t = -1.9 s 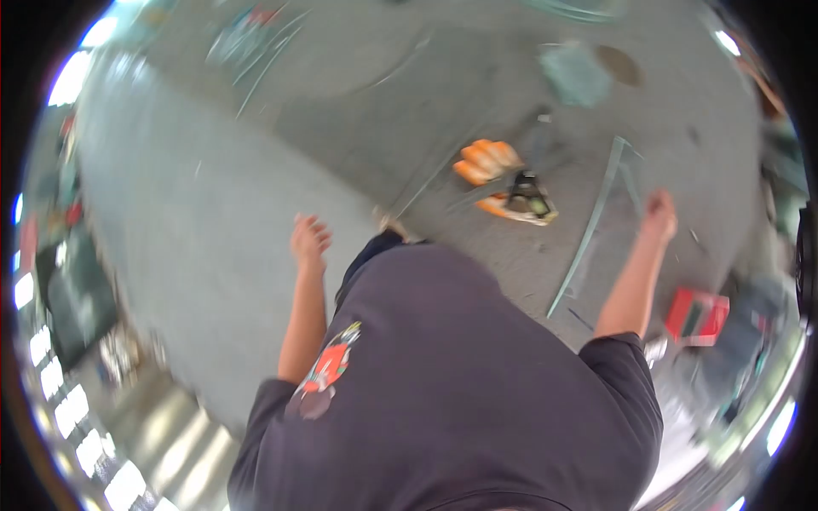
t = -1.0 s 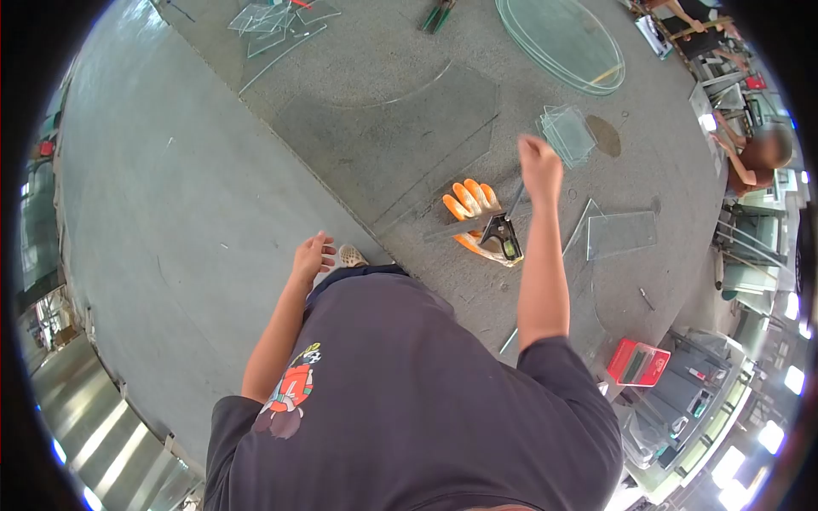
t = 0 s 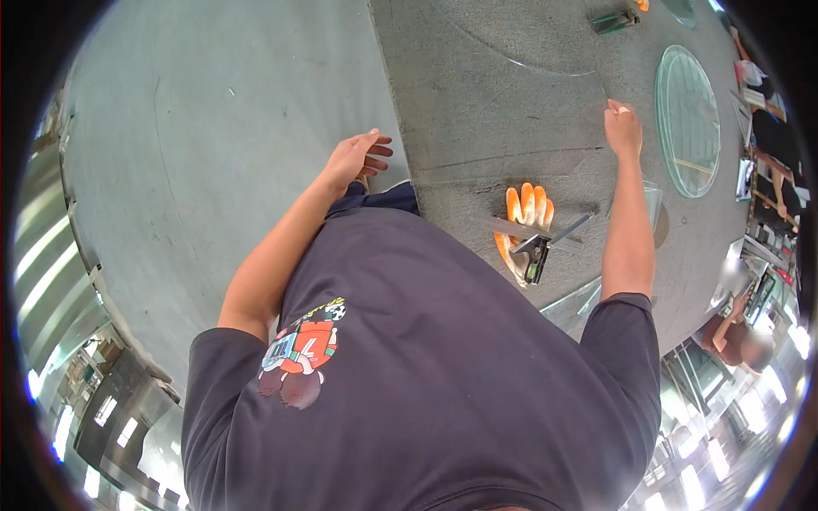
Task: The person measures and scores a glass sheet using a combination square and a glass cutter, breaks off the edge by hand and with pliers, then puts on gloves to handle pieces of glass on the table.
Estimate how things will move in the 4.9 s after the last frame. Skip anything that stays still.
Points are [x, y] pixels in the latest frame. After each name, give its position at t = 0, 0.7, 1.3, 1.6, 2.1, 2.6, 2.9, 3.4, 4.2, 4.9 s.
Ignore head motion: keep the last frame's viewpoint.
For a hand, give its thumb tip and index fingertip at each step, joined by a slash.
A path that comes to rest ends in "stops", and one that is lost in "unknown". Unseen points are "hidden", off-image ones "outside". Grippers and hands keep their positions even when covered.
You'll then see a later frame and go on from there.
combination square: [536, 248] [536, 248] [536, 248] [536, 248] [547, 247] [321, 87] [330, 47] [344, 29] [351, 52] [354, 60]
pen-shaped glass cutter: [569, 230] [569, 230] [569, 230] [573, 222] [606, 270] [597, 248] [573, 139] [452, 32] [482, 77] [453, 44]
large glass sheet with curved edge: [505, 112] [481, 115] stops
left hand: [374, 130]/[389, 142] [392, 141]/[393, 143] [407, 143]/[405, 134] [528, 217]/[531, 200] [540, 242]/[540, 231] [306, 78]/[309, 74] [323, 34]/[323, 36] [345, 14]/[340, 16] [351, 36]/[341, 41] [353, 43]/[342, 50]
right hand: [610, 110]/[609, 102] [623, 145]/[635, 130] [547, 237]/[561, 246] [560, 241]/[569, 242] [616, 283]/[615, 281] [594, 230]/[597, 228] [549, 108]/[542, 102] [408, 10]/[415, 10] [449, 41]/[458, 37] [423, 23]/[429, 21]

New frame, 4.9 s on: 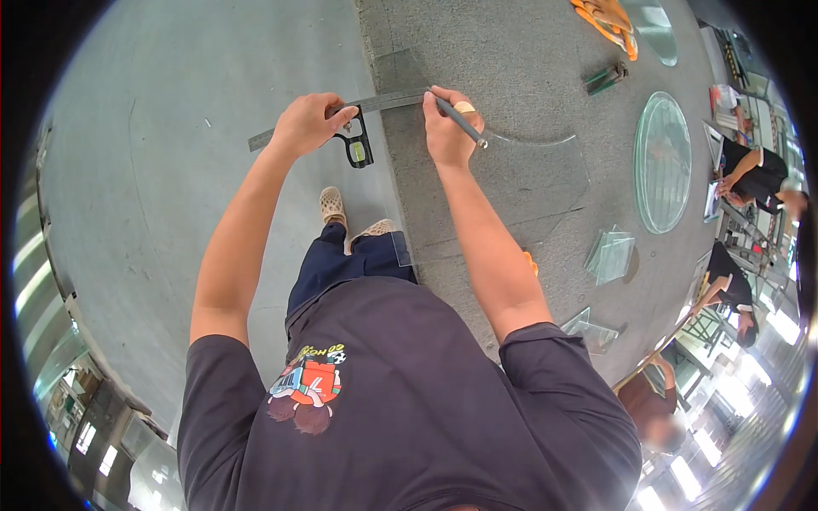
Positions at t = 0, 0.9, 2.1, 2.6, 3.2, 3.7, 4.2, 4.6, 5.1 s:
combination square: [354, 128] [350, 108] [355, 136] [359, 145] [358, 145] [352, 121] stops
pen-shaped glass cutter: [458, 119] [456, 96] [487, 175] [468, 131] [471, 138] [462, 105] [462, 115] [460, 98] [459, 98]
left hand: [355, 110]/[340, 113] [349, 89]/[338, 93] [356, 117]/[343, 120] [357, 126]/[345, 129] [357, 126]/[345, 129] [352, 102]/[341, 106] stops
right hand: [430, 95]/[435, 91] [427, 77]/[431, 74] [454, 143]/[461, 139] [436, 108]/[442, 107] [437, 110]/[441, 109] [431, 86]/[434, 84] [430, 87]/[436, 85] [429, 81]/[433, 81] [429, 80]/[431, 80]

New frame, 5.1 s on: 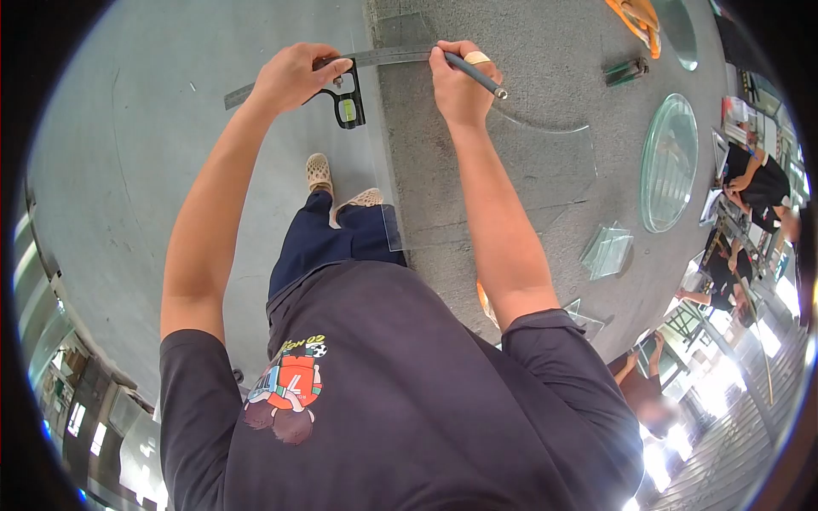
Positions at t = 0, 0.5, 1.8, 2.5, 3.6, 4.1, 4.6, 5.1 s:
combination square: [345, 84] [346, 93] [352, 124] [357, 150] [372, 222] [379, 250] [388, 272] [511, 292]
pen-shaped glass cutter: [473, 73] [470, 97] [474, 127] [475, 148] [475, 226] [476, 253] [475, 267] [546, 316]
left hand: [347, 62]/[335, 66] [348, 72]/[335, 73] [353, 102]/[343, 102] [359, 130]/[345, 125] [376, 211]/[362, 201] [382, 241]/[369, 229] [392, 274]/[379, 260] [517, 296]/[515, 281]
right hand: [441, 50]/[442, 49] [441, 67]/[444, 68] [443, 97]/[448, 98] [448, 120]/[452, 119] [455, 204]/[460, 206] [456, 235]/[462, 237] [461, 267]/[466, 263] [553, 310]/[564, 305]

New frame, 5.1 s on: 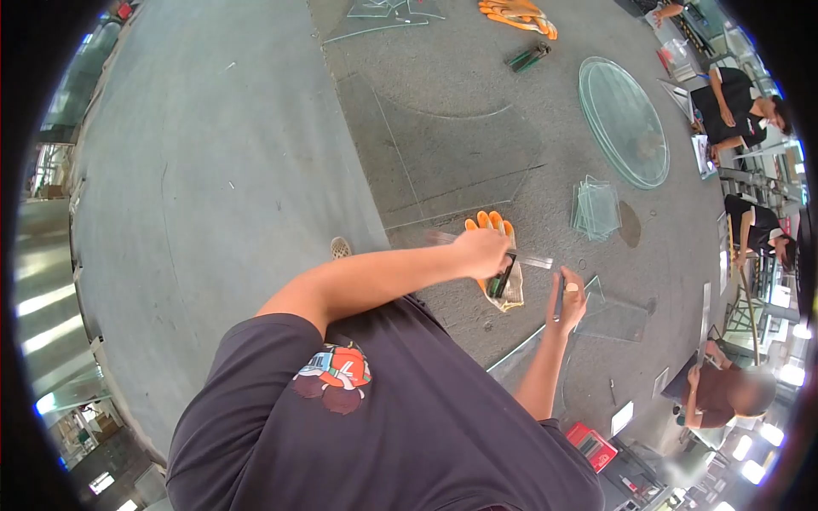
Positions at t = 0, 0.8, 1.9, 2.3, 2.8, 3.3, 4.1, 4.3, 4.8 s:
pen-shaped glass cutter: [560, 296] hidden hidden [487, 254] [487, 254] [487, 254] [487, 254] [487, 254] [513, 271]
large glass sheet with curved edge: [437, 156] [418, 163] [434, 164] [434, 164] [434, 164] [430, 162] [469, 90] stops
long glass strip: hidden hidden [317, 162] [269, 161] [266, 134] [248, 104] [242, 88] [264, 88] [337, 105]
left hand: [504, 262]/[500, 252] [320, 171]/[333, 185] [286, 167]/[302, 182] [255, 191]/[269, 203] [249, 166]/[262, 181] [226, 129]/[235, 146] [212, 113]/[216, 130] [232, 103]/[234, 121] [305, 115]/[296, 132]
right hand: [559, 280]/[567, 267] [426, 163]/[435, 133] [445, 156]/[460, 132] [389, 231]/[403, 231] [400, 240]/[416, 227] [404, 226]/[419, 225] [408, 76]/[410, 76] [403, 66]/[411, 69] [490, 241]/[491, 242]

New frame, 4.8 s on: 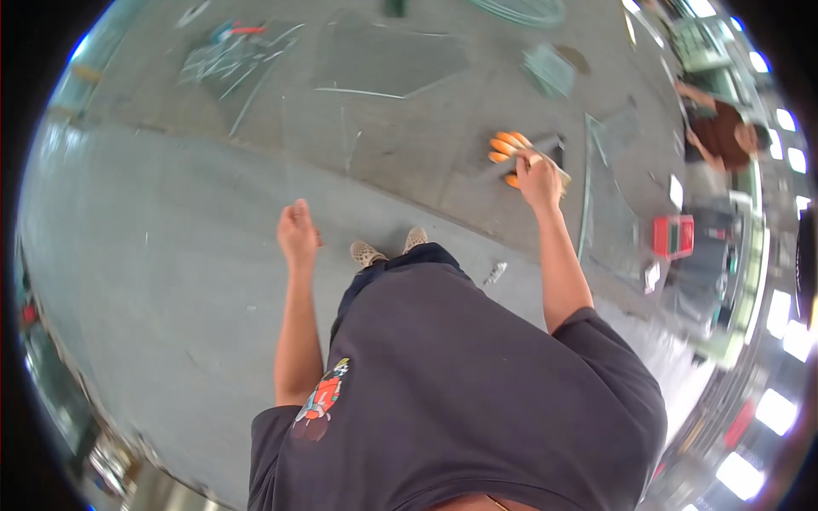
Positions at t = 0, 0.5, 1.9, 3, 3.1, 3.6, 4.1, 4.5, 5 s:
pen-shaped glass cutter: [544, 162] [563, 159] [400, 288] [426, 242] [424, 243] [399, 238] [415, 225] stops
long glass strip: [317, 166] [403, 133] [416, 190] [439, 195] stops
left hand: [301, 199]/[307, 218] [374, 125]/[351, 141] [434, 184]/[413, 177] [489, 152]/[500, 167] [491, 145]/[502, 160] [449, 204]/[475, 205] [453, 203]/[477, 206] unknown
right hand: [524, 159]/[522, 158] [563, 176]/[568, 171] [389, 293]/[404, 291] [422, 217]/[417, 231] [421, 217]/[416, 232] [406, 237]/[398, 232] [406, 220]/[413, 224] [414, 223]/[419, 224] [414, 222]/[418, 225]

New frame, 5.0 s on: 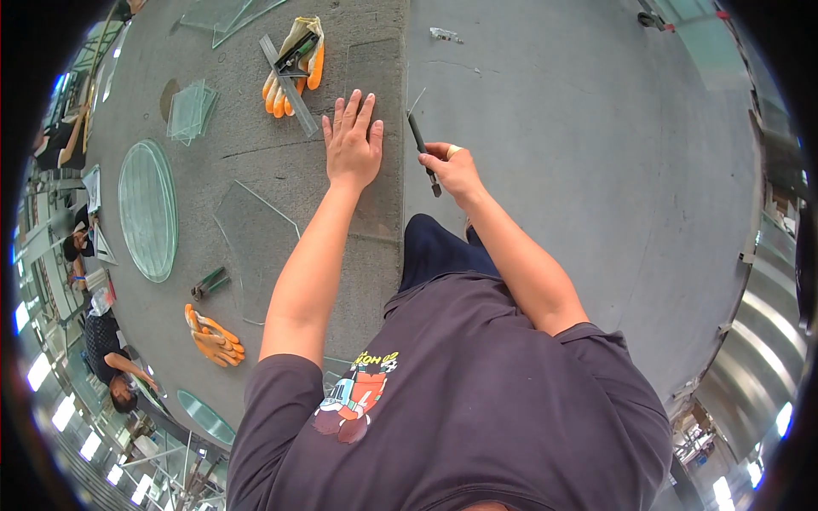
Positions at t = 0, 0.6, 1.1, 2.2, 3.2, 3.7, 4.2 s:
right hand: [420, 156]/[422, 148] [421, 160]/[422, 151] [420, 162]/[421, 153] [421, 158]/[421, 151] [431, 174]/[430, 165] [421, 172]/[419, 161] [423, 175]/[422, 165]

